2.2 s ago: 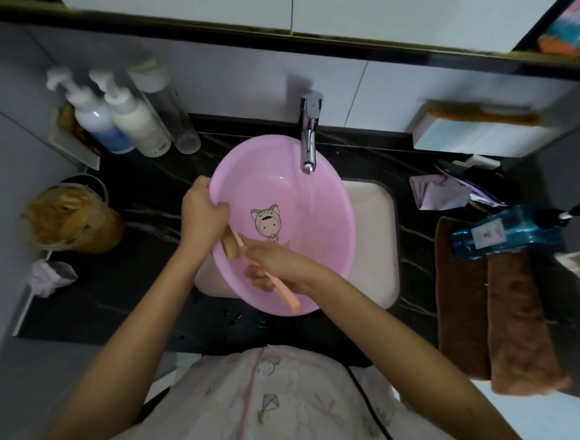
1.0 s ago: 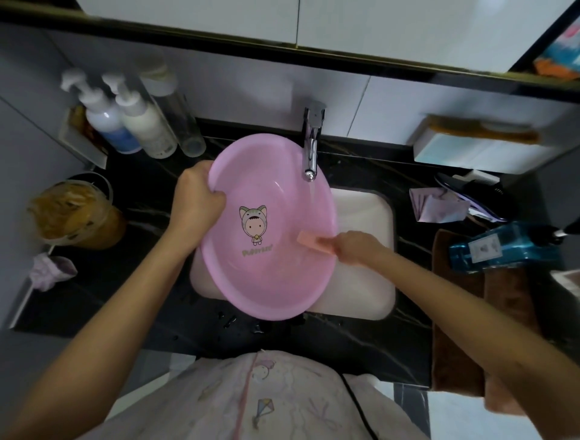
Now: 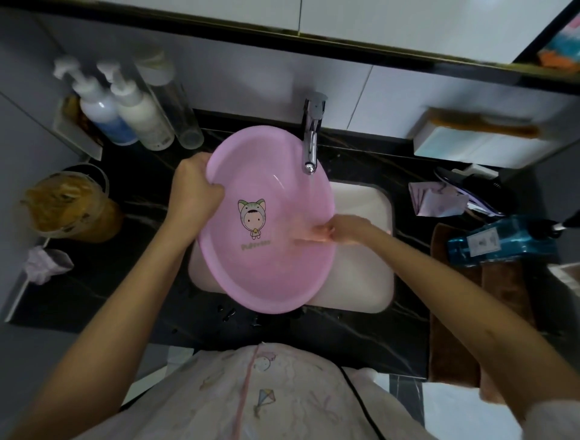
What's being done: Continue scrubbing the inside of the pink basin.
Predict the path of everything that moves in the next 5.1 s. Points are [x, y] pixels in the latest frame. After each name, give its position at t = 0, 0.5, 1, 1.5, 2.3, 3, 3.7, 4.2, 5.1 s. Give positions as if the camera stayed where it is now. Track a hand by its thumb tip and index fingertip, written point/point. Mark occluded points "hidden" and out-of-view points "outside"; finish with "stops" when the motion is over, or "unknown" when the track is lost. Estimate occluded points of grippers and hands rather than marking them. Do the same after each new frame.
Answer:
pink plastic basin: [266, 220] [267, 221] [260, 225] [263, 230] [277, 234] [276, 233] [272, 234] [315, 250] [348, 249]
peach-handled scrub brush: [332, 233] [336, 206] [330, 227] [326, 229] [328, 193] [312, 173] [357, 269] [415, 233] [433, 243]
left hand: [212, 184]/[218, 160] [210, 185]/[217, 164] [223, 156]/[224, 147] [207, 187]/[218, 143] [235, 163]/[261, 139] [238, 160]/[261, 139] [225, 170]/[253, 147] [251, 220]/[253, 187] [311, 241]/[325, 222]
right hand: [328, 238]/[319, 230] [335, 208]/[312, 199] [320, 225]/[310, 217] [318, 229]/[303, 223] [331, 196]/[307, 192] [315, 179]/[286, 165] [339, 266]/[350, 265] [399, 225]/[391, 236] [419, 239]/[412, 237]

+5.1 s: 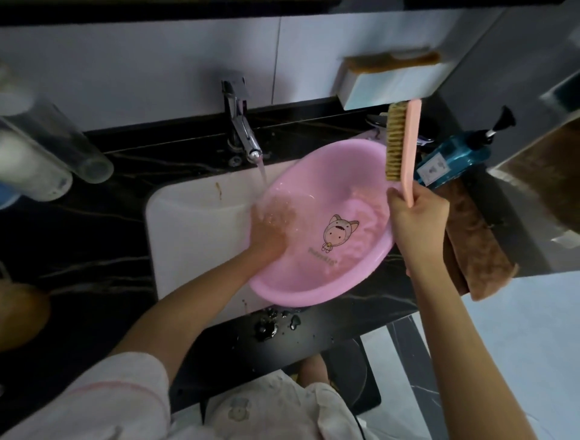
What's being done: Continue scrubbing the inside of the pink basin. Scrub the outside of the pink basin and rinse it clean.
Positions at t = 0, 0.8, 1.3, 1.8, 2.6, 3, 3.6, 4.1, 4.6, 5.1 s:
pink plastic basin: [324, 223] [325, 223] [304, 228] [263, 235] [345, 201] [351, 199] [336, 182] [361, 251] [296, 341] [293, 262]
peach-handled scrub brush: [407, 186] [414, 191] [405, 205] [351, 224] [411, 116] [334, 114] [270, 127] [480, 183] [411, 245] [425, 250]
left hand: [281, 230]/[287, 206] [264, 223]/[253, 222] [224, 228]/[225, 222] [183, 221]/[190, 213] [268, 240]/[271, 228] [266, 230]/[271, 223] [311, 229]/[307, 208] [285, 294]/[287, 256] [221, 433]/[229, 388] [229, 326]/[237, 297]
right hand: [392, 188]/[387, 188] [394, 191]/[392, 203] [393, 197]/[387, 209] [339, 213]/[339, 226] [382, 125]/[385, 148] [333, 127]/[347, 143] [266, 122]/[284, 133] [465, 178]/[468, 197] [405, 248]/[403, 252] [421, 251]/[420, 259]

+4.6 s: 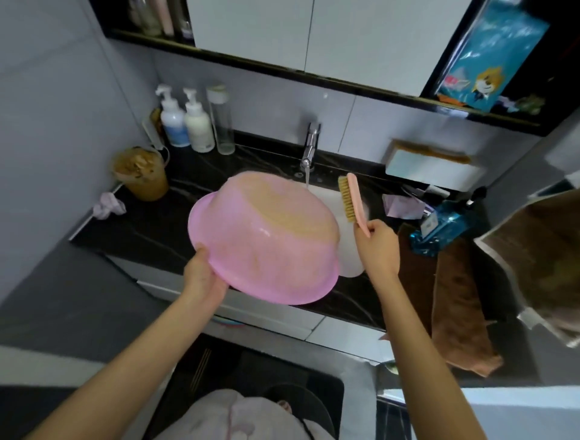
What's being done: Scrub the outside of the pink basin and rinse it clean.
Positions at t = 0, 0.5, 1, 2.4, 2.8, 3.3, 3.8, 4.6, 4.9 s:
pink plastic basin: [266, 238] [294, 224] [294, 220] [293, 209] [296, 228] [293, 228] [292, 230] stops
peach-handled scrub brush: [363, 227] [380, 248] [359, 222] [328, 206] [318, 204] [323, 200] [311, 202] [346, 213] [348, 213]
left hand: [205, 242]/[220, 236] [238, 230]/[251, 226] [249, 214]/[246, 224] [305, 165]/[299, 174] [266, 199]/[257, 195] [266, 200]/[256, 196] [266, 201]/[257, 197] [322, 206]/[328, 200] [312, 203]/[311, 203]
right hand: [358, 224]/[359, 232] [376, 246]/[375, 255] [353, 223]/[356, 228] [326, 201]/[314, 197] [316, 203]/[304, 200] [326, 199]/[313, 195] [305, 198]/[301, 207] [333, 207]/[353, 201] [337, 209]/[357, 201]

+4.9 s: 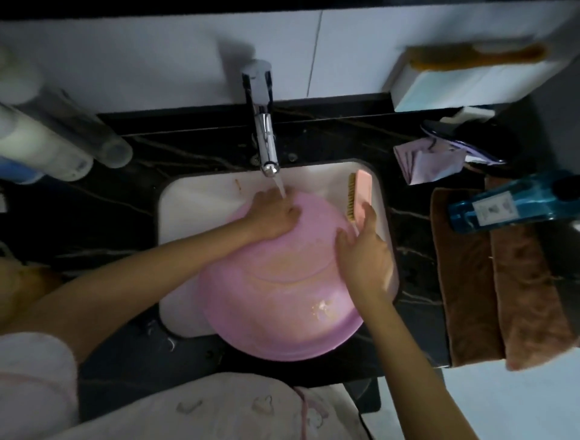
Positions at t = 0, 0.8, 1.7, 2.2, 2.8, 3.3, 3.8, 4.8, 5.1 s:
pink plastic basin: [283, 274] [281, 277] [281, 277] [285, 272] [314, 268] [337, 263] [336, 262] [338, 260] [339, 258]
peach-handled scrub brush: [363, 227] [361, 224] [360, 221] [377, 243] [408, 230] [346, 215] [342, 212] [335, 210] [333, 208]
left hand: [296, 204]/[292, 195] [284, 192]/[279, 200] [274, 198]/[270, 203] [207, 233]/[224, 243] [227, 259]/[235, 260] [243, 257]/[260, 255] [281, 182]/[295, 184] [280, 192]/[287, 202] [263, 222]/[254, 208]
right hand: [345, 226]/[372, 199] [343, 228]/[370, 199] [345, 226]/[368, 196] [364, 243]/[368, 248] [400, 225]/[394, 229] [349, 210]/[345, 179] [341, 210]/[337, 169] [324, 209]/[328, 169] [322, 211]/[327, 169]

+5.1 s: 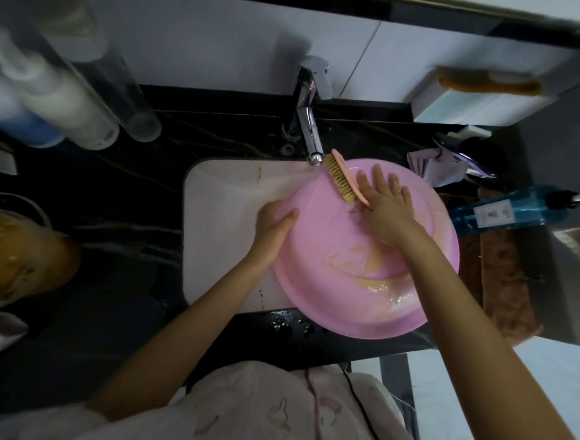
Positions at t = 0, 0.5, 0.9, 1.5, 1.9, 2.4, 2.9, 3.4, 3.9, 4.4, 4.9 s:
pink plastic basin: [366, 248] [358, 251] [381, 253] [380, 250] [382, 252] [379, 252] [372, 253] [362, 247] [362, 245] [360, 246] [358, 248]
peach-handled scrub brush: [365, 202] [360, 211] [378, 209] [381, 212] [375, 212] [374, 210] [377, 213] [362, 203] [366, 205] [371, 209] [370, 211]
left hand: [295, 211]/[282, 197] [295, 191]/[304, 200] [327, 188]/[323, 190] [321, 198]/[323, 180] [315, 213]/[314, 198] [295, 228]/[305, 208] [290, 233]/[294, 219] [304, 180]/[302, 168] [319, 182]/[316, 164] [324, 167]/[333, 164] [308, 179]/[320, 183]
right hand: [356, 204]/[361, 167] [356, 206]/[361, 175] [372, 205]/[379, 169] [373, 207]/[379, 168] [367, 204]/[376, 168] [366, 204]/[375, 168] [368, 204]/[381, 171] [350, 196]/[359, 164] [357, 200]/[365, 165] [363, 203]/[367, 165] [362, 205]/[369, 167]

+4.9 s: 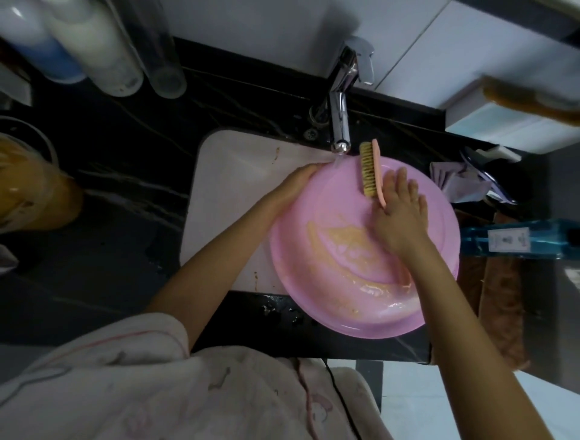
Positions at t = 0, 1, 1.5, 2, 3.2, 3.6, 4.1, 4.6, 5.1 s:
pink plastic basin: [364, 246] [380, 249] [376, 248] stops
left hand: [327, 167]/[338, 173] [294, 180]/[311, 194] [347, 168]/[355, 153] [353, 163]/[344, 158] [301, 198]/[310, 192] [328, 171]/[339, 176] [329, 173]/[339, 178] [321, 179]/[333, 179] [324, 170]/[330, 174]

